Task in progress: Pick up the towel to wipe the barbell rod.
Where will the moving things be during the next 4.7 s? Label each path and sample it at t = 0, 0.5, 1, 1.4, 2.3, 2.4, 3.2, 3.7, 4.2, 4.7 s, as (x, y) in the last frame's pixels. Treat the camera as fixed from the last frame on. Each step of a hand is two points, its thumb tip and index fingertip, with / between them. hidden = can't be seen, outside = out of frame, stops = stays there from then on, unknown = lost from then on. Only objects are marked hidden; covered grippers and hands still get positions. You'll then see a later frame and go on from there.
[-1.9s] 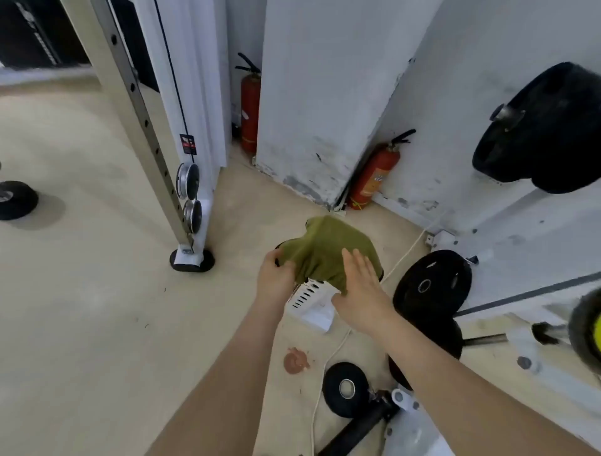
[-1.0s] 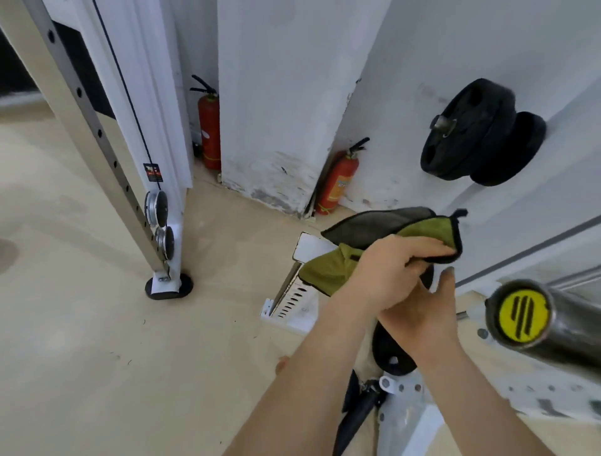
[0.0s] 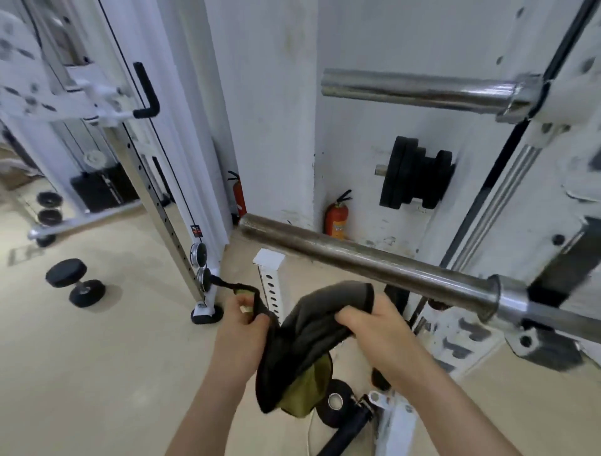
green and grey towel: (300, 343) outside hidden hidden hidden hidden outside outside outside outside
left hand: (263, 317)/(261, 302) (454, 396)/(459, 430) unknown
right hand: (337, 315)/(316, 304) outside unknown

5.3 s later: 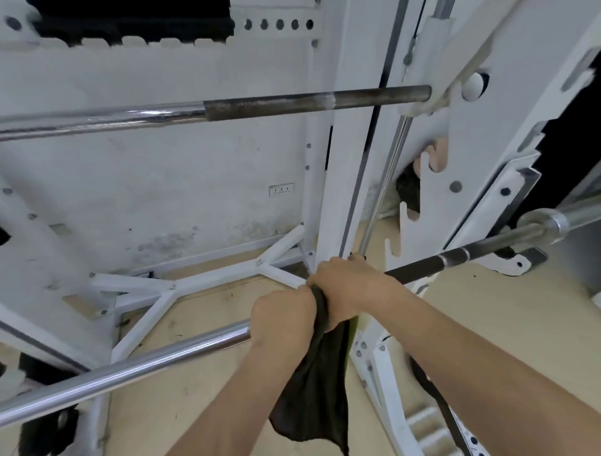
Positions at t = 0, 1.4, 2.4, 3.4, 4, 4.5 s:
green and grey towel: (319, 367) (437, 294) (461, 296) (341, 349) outside (130, 407)
left hand: (297, 307)/(298, 308) (425, 266)/(423, 258) (461, 255)/(460, 255) (307, 307)/(302, 303) outside (42, 414)/(49, 397)
right hand: (319, 330)/(317, 297) (445, 280)/(455, 243) (474, 255)/(469, 235) (313, 313)/(321, 305) outside/(27, 388) (85, 388)/(134, 372)

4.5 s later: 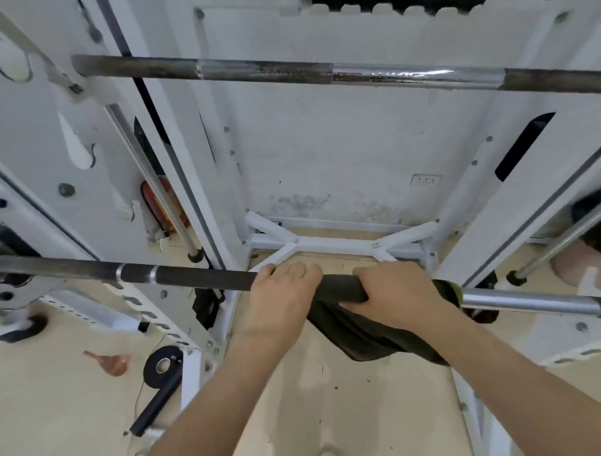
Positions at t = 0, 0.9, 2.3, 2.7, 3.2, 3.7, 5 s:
green and grey towel: (362, 322) (205, 317) (98, 320) (164, 287) (203, 327) (417, 330) (583, 342)
left hand: (293, 300)/(304, 290) (116, 311)/(120, 288) (12, 282)/(21, 262) (13, 284)/(26, 269) (184, 291)/(182, 275) (405, 296)/(391, 297) (546, 315)/(523, 293)
right hand: (336, 293)/(361, 297) (131, 290)/(149, 263) (127, 283)/(129, 270) (91, 285)/(92, 276) (202, 292)/(210, 272) (428, 303)/(430, 267) outside

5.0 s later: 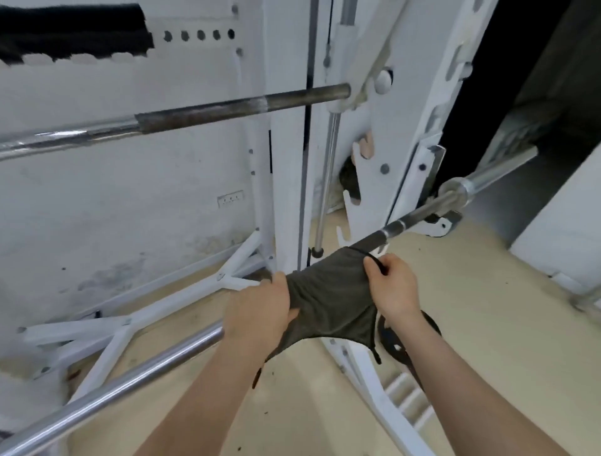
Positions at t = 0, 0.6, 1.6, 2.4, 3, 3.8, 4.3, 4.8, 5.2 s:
green and grey towel: (329, 301) (445, 226) (428, 202) (472, 194) outside (503, 188) (514, 206) (502, 186) (502, 192)
left hand: (299, 295)/(281, 284) (425, 222)/(409, 215) (466, 202)/(449, 184) (462, 192)/(456, 190) (597, 190)/(580, 172) (487, 192)/(470, 165) (478, 175)/(453, 173) (478, 169)/(465, 169) (495, 174)/(486, 174)
right hand: (370, 255)/(372, 272) (466, 196)/(463, 197) (464, 180)/(465, 170) (492, 174)/(496, 166) outside (507, 204)/(497, 157) (497, 190)/(484, 168) (478, 167)/(487, 177) (463, 162)/(461, 170)

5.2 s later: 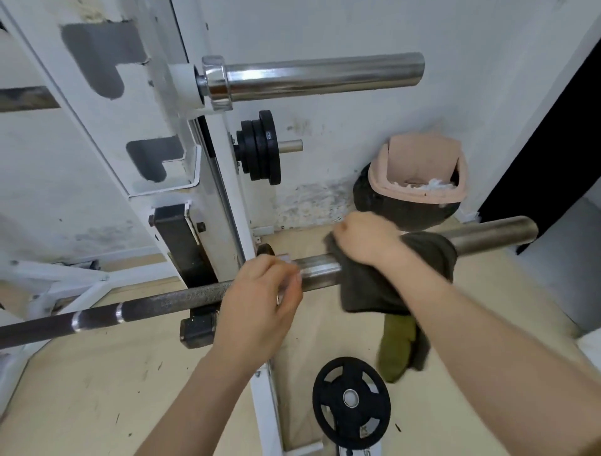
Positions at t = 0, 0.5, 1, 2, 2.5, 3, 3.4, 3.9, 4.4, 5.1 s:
green and grey towel: (390, 287) (403, 280) (429, 289) (497, 262) (386, 270) (294, 332) (291, 321) (306, 356) (308, 296) (344, 268)
left hand: (295, 270)/(299, 263) (290, 270)/(298, 278) (312, 284)/(295, 276) (375, 247)/(351, 259) (377, 233)/(362, 252) (294, 276)/(293, 265) (286, 253)/(286, 269) (233, 280)/(243, 239) (267, 273)/(267, 239) (306, 295)/(299, 257)
right hand: (336, 224)/(342, 233) (410, 201)/(413, 221) (431, 206)/(432, 222) (516, 206)/(505, 209) (428, 250)/(404, 233) (319, 283)/(316, 277) (323, 279)/(294, 281) (261, 255)/(272, 257) (302, 227)/(304, 245) (336, 217)/(336, 232)

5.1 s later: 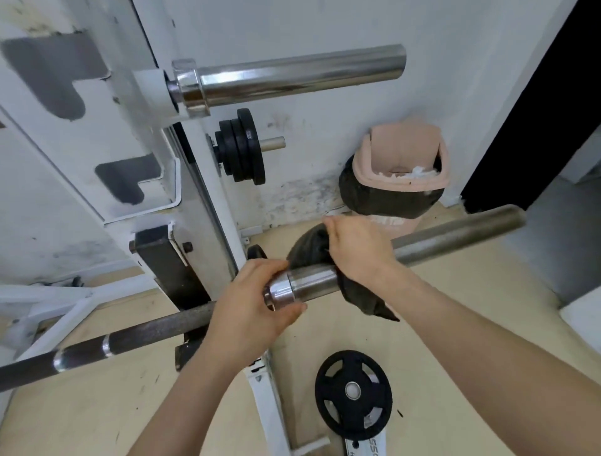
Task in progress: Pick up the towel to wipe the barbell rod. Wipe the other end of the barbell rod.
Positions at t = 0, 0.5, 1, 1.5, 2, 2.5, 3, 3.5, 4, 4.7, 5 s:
green and grey towel: (343, 273) (373, 299) (377, 280) (329, 328) (370, 291) (450, 279) (286, 334) outside outside outside outside
left hand: (307, 306)/(296, 267) (298, 272)/(291, 253) (308, 306)/(293, 254) (309, 312)/(295, 255) (303, 249)/(288, 285) (314, 247)/(307, 269) (234, 302)/(241, 273) outside outside outside outside
right hand: (331, 221)/(332, 236) (363, 214)/(369, 224) (381, 270)/(370, 244) (339, 289)/(336, 262) (320, 276)/(349, 269) (379, 225)/(389, 238) (225, 269)/(219, 309) outside outside outside outside

